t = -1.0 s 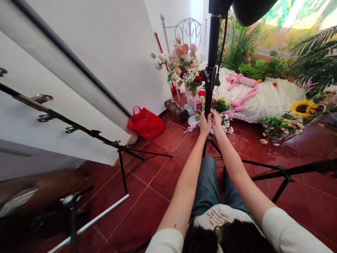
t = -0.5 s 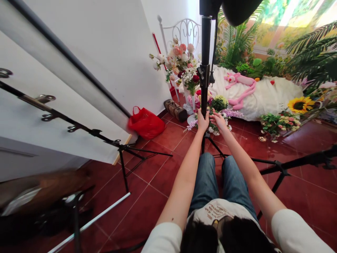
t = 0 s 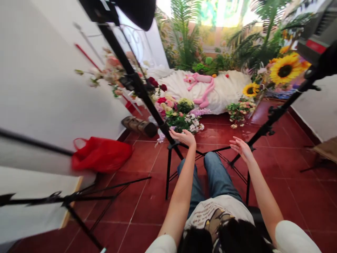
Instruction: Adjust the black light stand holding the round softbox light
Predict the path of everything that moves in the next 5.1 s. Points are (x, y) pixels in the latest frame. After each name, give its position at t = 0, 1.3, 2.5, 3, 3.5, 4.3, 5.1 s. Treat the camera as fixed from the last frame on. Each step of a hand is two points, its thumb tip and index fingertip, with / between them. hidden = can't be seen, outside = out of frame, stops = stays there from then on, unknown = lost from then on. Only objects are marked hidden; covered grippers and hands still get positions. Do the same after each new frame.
black light stand with round LED light: (275, 117) (279, 113) (278, 113) (286, 103) stops
left hand: (182, 132)/(172, 129) (275, 123)/(271, 122) (270, 127)/(270, 123) (273, 122)/(271, 123) stops
right hand: (235, 141)/(234, 138) (274, 128)/(274, 138) (269, 118)/(271, 118) (277, 106)/(277, 103) (283, 121)/(283, 117) (271, 131)/(271, 132) (268, 132)/(272, 136)

